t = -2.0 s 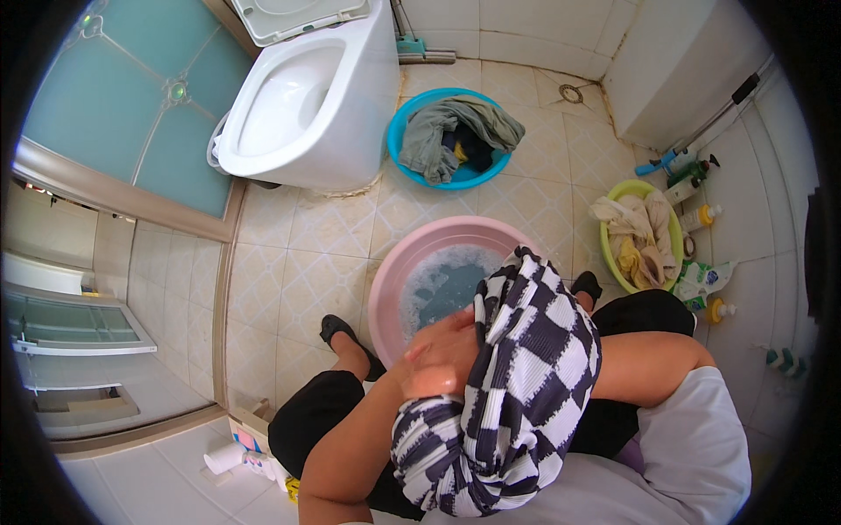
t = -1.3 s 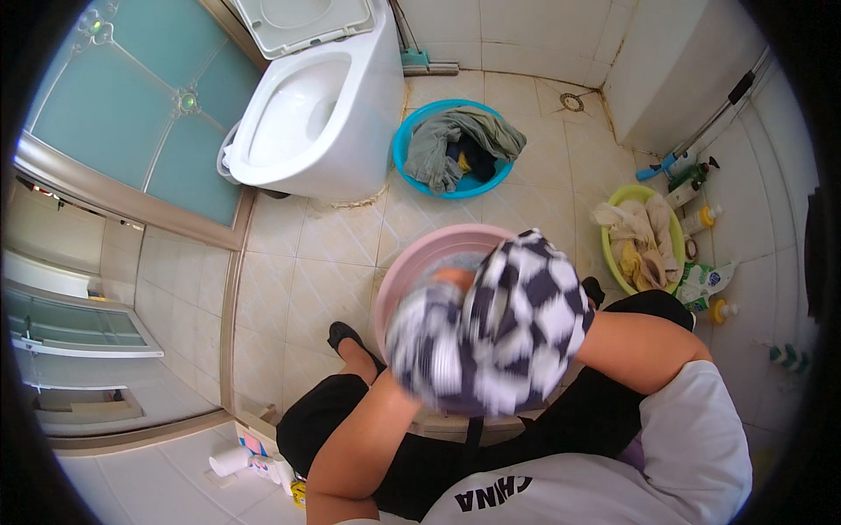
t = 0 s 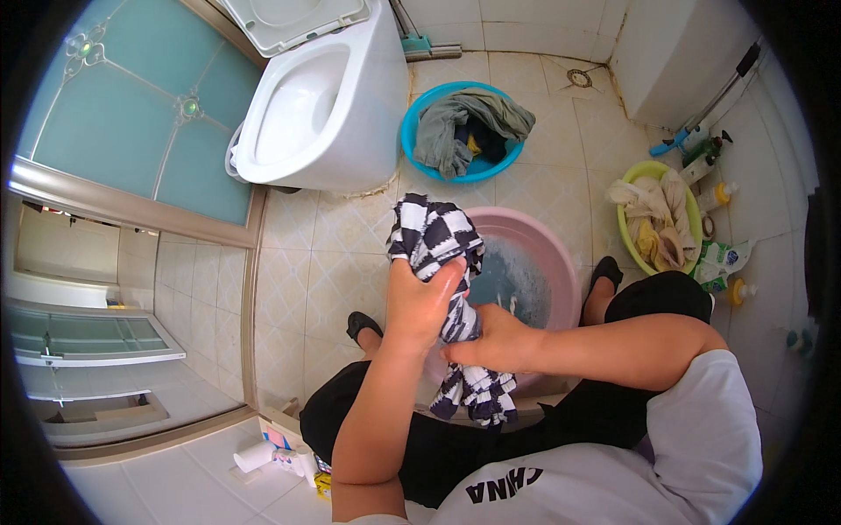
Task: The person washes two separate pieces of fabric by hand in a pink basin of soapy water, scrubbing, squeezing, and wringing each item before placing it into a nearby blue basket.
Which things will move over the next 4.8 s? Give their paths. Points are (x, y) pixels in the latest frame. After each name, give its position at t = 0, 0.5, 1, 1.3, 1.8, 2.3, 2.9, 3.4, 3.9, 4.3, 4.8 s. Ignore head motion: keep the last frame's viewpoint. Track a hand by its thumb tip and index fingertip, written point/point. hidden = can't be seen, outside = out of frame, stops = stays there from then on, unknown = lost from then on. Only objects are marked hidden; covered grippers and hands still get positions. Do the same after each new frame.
black and white checkered garment: (453, 295) (462, 274) (462, 317) (475, 299) (494, 302) (455, 263) (463, 354) (485, 308) (503, 309) (453, 262) (435, 265)
left hand: (458, 258)/(446, 238) (473, 261)/(449, 243) (437, 234)/(450, 243) (433, 236)/(438, 245) (416, 267)/(466, 273) (386, 201)/(392, 193) (429, 280)/(419, 232) (400, 283)/(429, 275) (353, 255)/(363, 201) (435, 184)/(434, 198) (471, 220)/(464, 211)
right hand: (445, 357)/(447, 336) (446, 339)/(460, 329) (443, 280)/(466, 223) (443, 269)/(458, 237) (498, 208)/(470, 254) (488, 272)/(472, 296) (392, 324)/(397, 307) (459, 233)/(440, 321) (513, 246)/(474, 338) (445, 308)/(451, 322) (429, 312)/(431, 301)

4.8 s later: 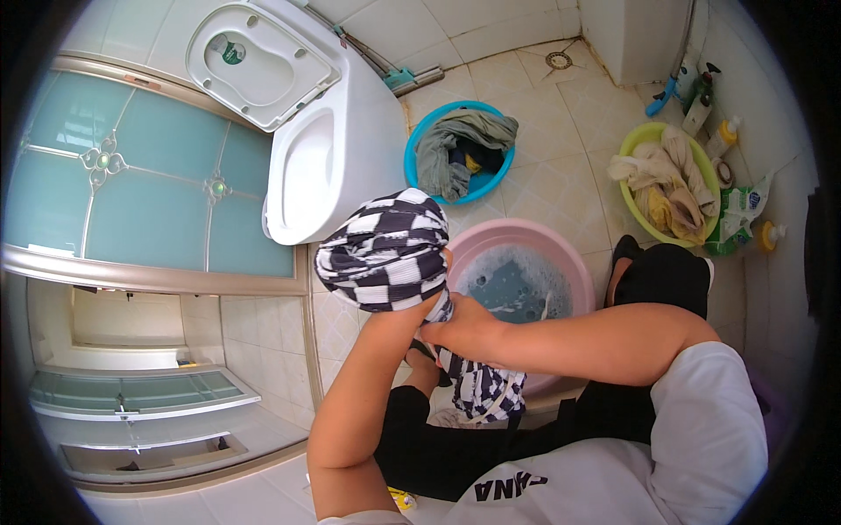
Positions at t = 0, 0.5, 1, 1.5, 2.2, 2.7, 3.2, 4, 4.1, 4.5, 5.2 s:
black and white checkered garment: (420, 291) (443, 285) (435, 333) (449, 354) (432, 335) (402, 306) (443, 357) (413, 338) (410, 337) (400, 306) (444, 278)
left hand: (441, 249)/(435, 242) (468, 255)/(466, 236) (421, 242)/(419, 252) (429, 248)/(402, 257) (400, 298)/(421, 269) (362, 242)/(349, 217) (419, 286)/(409, 236) (323, 336)/(309, 270) (319, 325)/(308, 265) (389, 245)/(387, 244) (433, 267)/(430, 240)
right hand: (420, 330)/(430, 320) (421, 336)/(429, 327) (393, 286)/(426, 243) (400, 318)/(404, 331) (406, 289)/(390, 340) (399, 323)/(407, 354) (394, 328)/(406, 374) (421, 296)/(417, 379) (421, 296)/(412, 374) (385, 335)/(399, 352) (389, 334)/(397, 331)

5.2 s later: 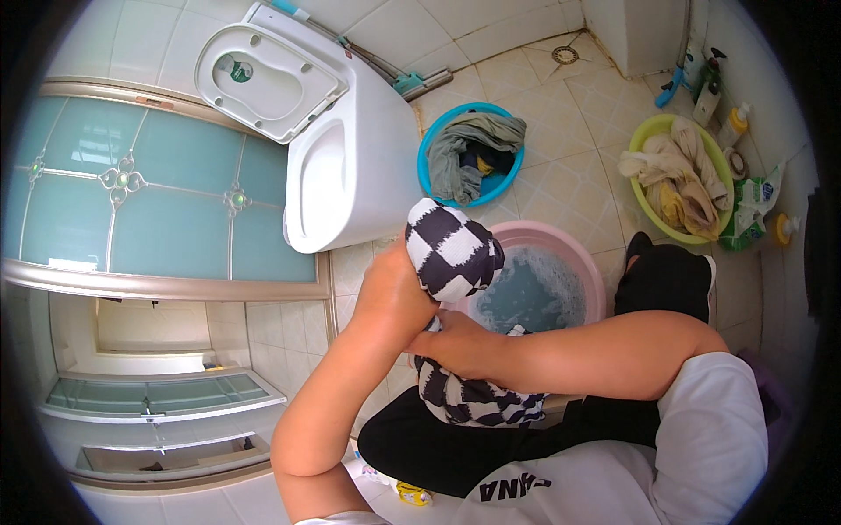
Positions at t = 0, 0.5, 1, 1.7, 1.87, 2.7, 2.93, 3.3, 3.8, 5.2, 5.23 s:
black and white checkered garment: (449, 286) (445, 288) (448, 237) (462, 146) (461, 154) stops
small pale cloth: hidden hidden hidden hidden hidden (481, 418) (442, 412) (348, 386) (506, 305) (518, 304) (516, 307)
left hand: (437, 276)/(433, 251) (432, 280)/(423, 248) (418, 311)/(429, 307) (442, 357)/(449, 348) (433, 363)/(439, 353) (501, 422)/(478, 417) (485, 420)/(472, 421) (353, 397)/(350, 397) (498, 356)/(503, 335) (525, 297)/(522, 307) (518, 295)/(516, 305)
right hand: (393, 341)/(405, 337) (402, 344)/(412, 338) (377, 209)/(409, 170) (476, 165)/(485, 149) (485, 193)/(491, 182) (547, 326)/(553, 317) (548, 343)/(552, 334) (531, 336)/(536, 331) (548, 298)/(559, 288) (529, 299)/(518, 305) (527, 300)/(516, 306)

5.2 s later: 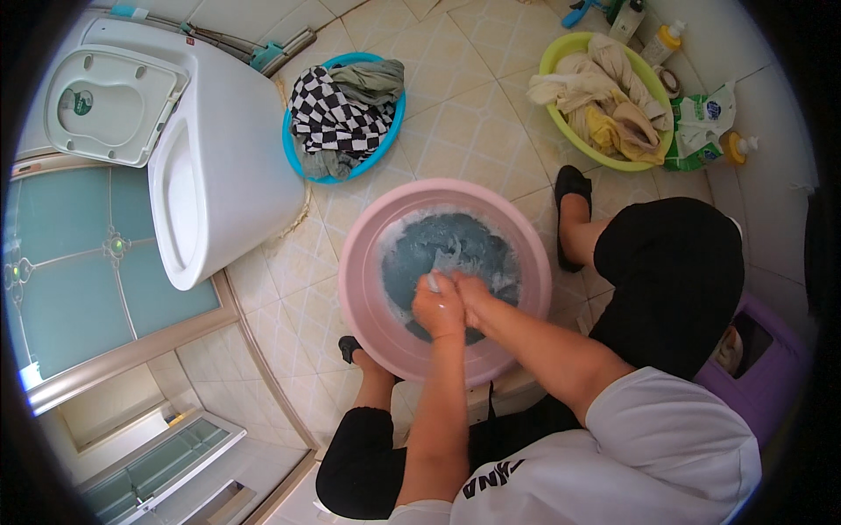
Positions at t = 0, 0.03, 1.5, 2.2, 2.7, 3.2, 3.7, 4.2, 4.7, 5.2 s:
small pale cloth: (440, 278) (438, 282) (438, 282) (449, 302) (458, 288) (441, 293) (459, 294) (474, 285) (472, 293) (469, 293)
left hand: (446, 271)/(445, 282) (437, 270)/(437, 281) (448, 282)/(441, 287) (461, 309)/(452, 300) (486, 297)/(475, 294) (418, 298)/(420, 303) (467, 303)/(458, 294) (485, 295)/(474, 299) (475, 299)/(473, 293) (477, 293)/(467, 286)
right hand: (451, 267)/(440, 277) (449, 269)/(438, 279) (446, 264)/(436, 273) (473, 282)/(487, 279) (447, 266)/(443, 278) (455, 259)/(453, 266) (481, 275)/(486, 283) (467, 258)/(456, 272) stops

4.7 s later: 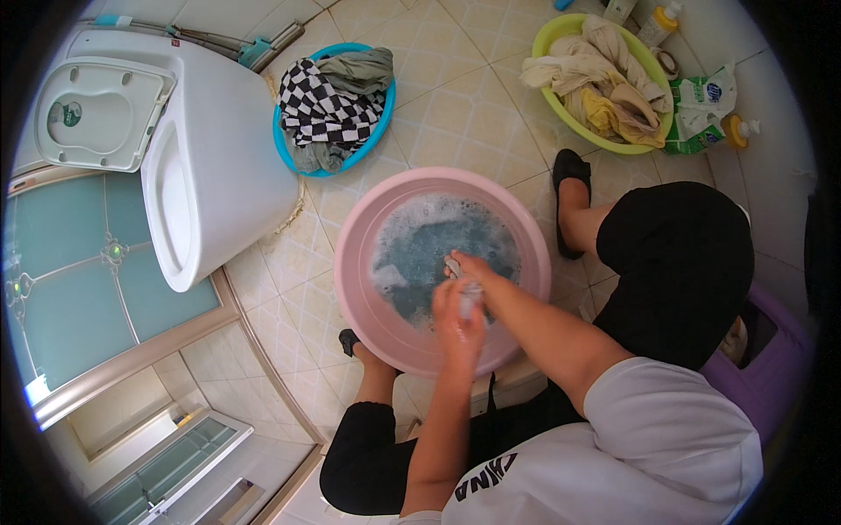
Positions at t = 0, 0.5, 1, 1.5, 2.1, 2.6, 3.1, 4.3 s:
small pale cloth: (464, 285) (461, 285) (445, 288) (456, 292) (442, 283) (452, 286) (471, 280) (465, 292)
left hand: (466, 292)/(463, 286) (468, 285)/(457, 279) (421, 296)/(416, 292) (462, 300)/(454, 289) (453, 281)/(447, 286) (432, 301)/(417, 293) (484, 292)/(472, 282) (469, 315)/(455, 300)
right hand: (449, 248)/(443, 265) (454, 250)/(446, 270) (459, 260)/(460, 256) (464, 266)/(471, 272) (429, 251)/(426, 266) (467, 261)/(469, 260) (468, 253)/(462, 269) (472, 275)/(484, 278)

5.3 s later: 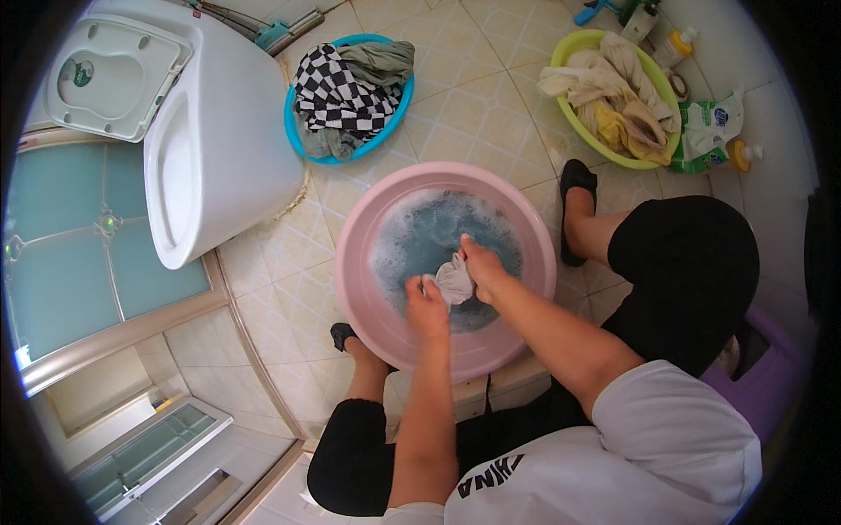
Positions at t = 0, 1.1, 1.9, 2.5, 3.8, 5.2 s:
small pale cloth: (453, 280) (467, 284) (466, 291) (470, 272) (475, 280) (479, 280)
left hand: (428, 283)/(422, 282) (489, 284)/(481, 292) (458, 309)/(447, 300) (504, 288)/(493, 293) (499, 299)/(487, 294) (497, 303)/(488, 293)
right hand: (459, 238)/(452, 256) (449, 242)/(447, 263) (477, 280)/(484, 272) (457, 243)/(447, 250) (464, 242)/(455, 257) (466, 243)/(453, 259)

